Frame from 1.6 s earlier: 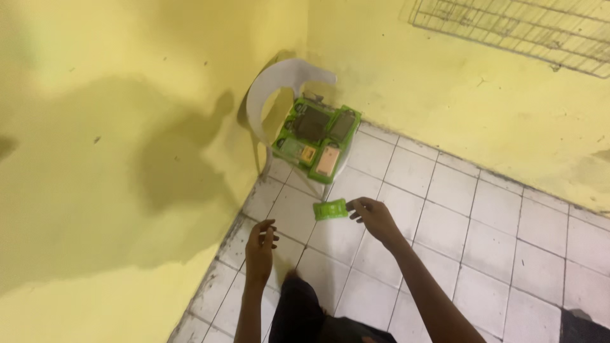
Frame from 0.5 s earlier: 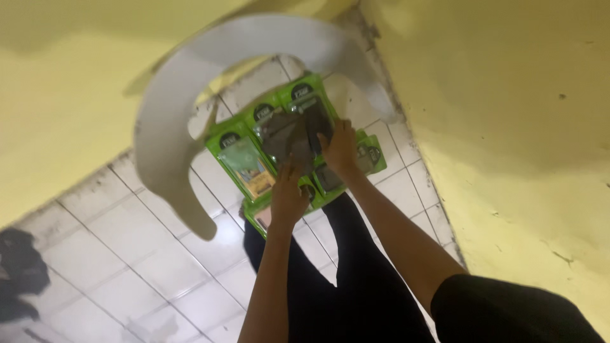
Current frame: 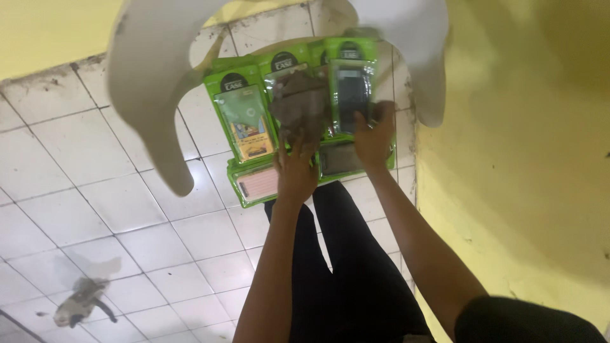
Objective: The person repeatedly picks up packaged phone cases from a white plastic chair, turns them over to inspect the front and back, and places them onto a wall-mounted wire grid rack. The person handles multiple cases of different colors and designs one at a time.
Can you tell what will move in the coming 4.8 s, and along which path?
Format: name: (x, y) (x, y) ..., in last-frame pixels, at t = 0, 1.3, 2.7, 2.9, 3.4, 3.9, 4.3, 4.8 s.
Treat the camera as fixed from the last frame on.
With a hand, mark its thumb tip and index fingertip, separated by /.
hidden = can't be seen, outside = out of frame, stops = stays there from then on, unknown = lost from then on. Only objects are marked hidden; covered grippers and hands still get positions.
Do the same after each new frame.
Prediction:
black phone case in green package: (351, 92) outside hidden hidden outside outside outside (168, 328)
gray wiping cloth: (300, 105) (129, 300) outside outside outside outside outside (310, 141)
left hand: (314, 163)/(316, 137) outside outside outside outside outside outside (180, 255)/(213, 227)
right hand: (354, 113)/(374, 103) outside outside outside unknown

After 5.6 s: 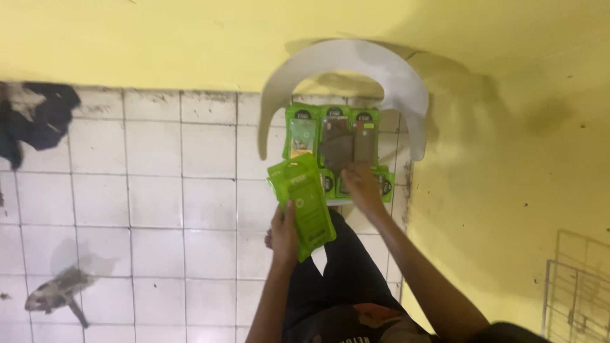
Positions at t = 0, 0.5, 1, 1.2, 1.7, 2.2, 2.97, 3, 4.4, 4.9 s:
black phone case in green package: (303, 205) (202, 313) outside outside outside outside hidden hidden hidden hidden
gray wiping cloth: (337, 146) (393, 205) stops
left hand: (290, 204)/(298, 205) outside/(129, 337) outside outside outside unknown
right hand: (343, 172)/(346, 165) (221, 272)/(214, 266) outside outside outside outside unknown

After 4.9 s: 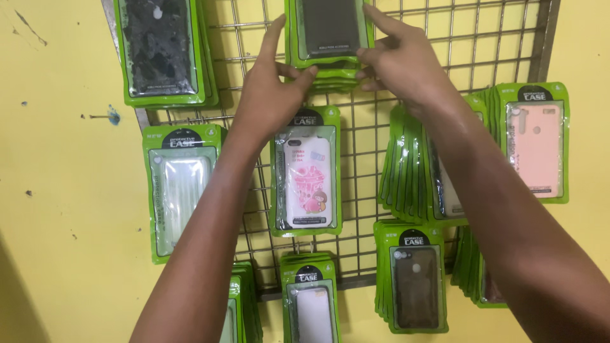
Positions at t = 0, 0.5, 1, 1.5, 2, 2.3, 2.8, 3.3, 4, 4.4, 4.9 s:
left hand: (314, 71)/(278, 9) outside/(409, 341) outside outside outside outside outside outside unknown
right hand: (361, 52)/(369, 2) outside outside outside outside outside outside outside unknown

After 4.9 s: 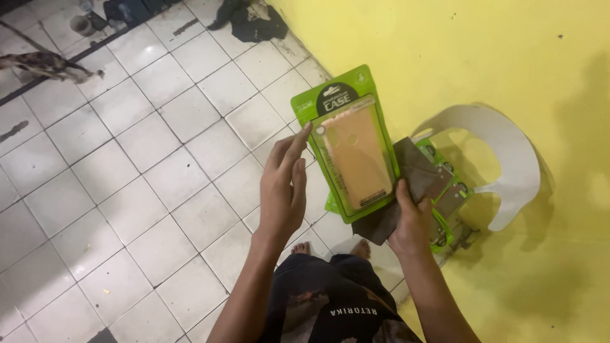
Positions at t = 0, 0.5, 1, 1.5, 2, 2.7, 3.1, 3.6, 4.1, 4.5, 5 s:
pink ribbed phone case in green package: (350, 148) (325, 144) (304, 165) (285, 172) (296, 165) (304, 193) (308, 187) (345, 222) (338, 237) (314, 197) (295, 166)
gray wiping cloth: (400, 191) (380, 187) (296, 132) (276, 202) (322, 208) (284, 164) (338, 204) (407, 200) (415, 179) (447, 189) (447, 189)
left hand: (302, 159)/(307, 127) (296, 160)/(299, 137) (284, 170)/(294, 158) (250, 172)/(275, 167) (250, 176)/(262, 163) (270, 177)/(287, 164) (296, 163)/(319, 163) (366, 173)/(372, 181) (354, 186)/(362, 193) (309, 182)/(321, 171) (287, 184)/(254, 159)
right hand: (401, 181)/(399, 168) (379, 180)/(376, 173) (276, 164)/(279, 116) (288, 228)/(261, 195) (316, 196)/(316, 187) (276, 193)/(262, 155) (326, 238)/(324, 200) (420, 194)/(421, 198) (413, 187)/(426, 178) (355, 184)/(344, 165) (310, 161)/(302, 153)

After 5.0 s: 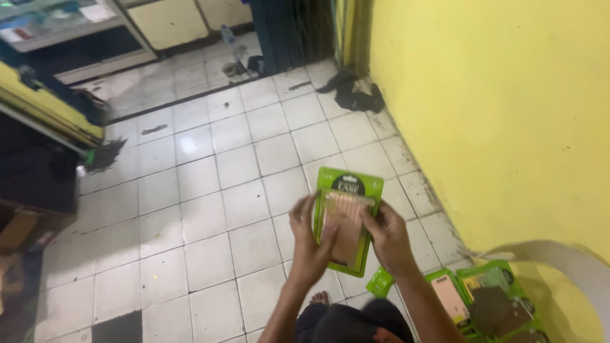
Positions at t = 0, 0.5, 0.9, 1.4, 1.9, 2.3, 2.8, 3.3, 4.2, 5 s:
pink ribbed phone case in green package: (344, 222) (379, 171) (430, 52) outside hidden hidden hidden hidden hidden hidden
left hand: (334, 226)/(315, 193) (364, 176)/(351, 143) (396, 84)/(388, 32) outside unknown
right hand: (361, 212)/(356, 204) (394, 181)/(392, 173) (429, 95)/(438, 79) outside unknown

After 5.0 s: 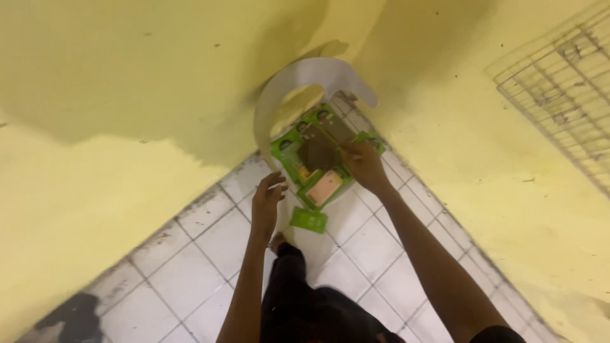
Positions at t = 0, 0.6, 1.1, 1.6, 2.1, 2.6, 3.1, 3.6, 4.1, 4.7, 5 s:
mint and yellow cartoon phone case in green package: (293, 162) (293, 162) (309, 162) (336, 159) (324, 228) (304, 237) (337, 236) (308, 242) (337, 211) (343, 192) (341, 188)
gray wiping cloth: (317, 153) (330, 137) (329, 145) (366, 99) (381, 229) (360, 212) (404, 278) (440, 281) (429, 227) (407, 168) (364, 149)
left hand: (280, 187)/(279, 173) (319, 157)/(306, 148) (316, 156)/(305, 154) (346, 149)/(339, 147) (369, 262)/(358, 220) (361, 273)/(332, 284) (409, 301)/(393, 256) (375, 304)/(374, 262) (398, 250)/(394, 216) (370, 184)/(360, 183) (356, 176)/(344, 176)
right hand: (343, 151)/(342, 144) (341, 146)/(341, 125) (340, 150)/(339, 133) (377, 107)/(366, 87) (412, 249)/(383, 237) (376, 220)/(356, 208) (446, 299)/(417, 314) (471, 289)/(455, 304) (459, 254)/(436, 241) (404, 165)/(398, 165) (369, 139)/(364, 137)

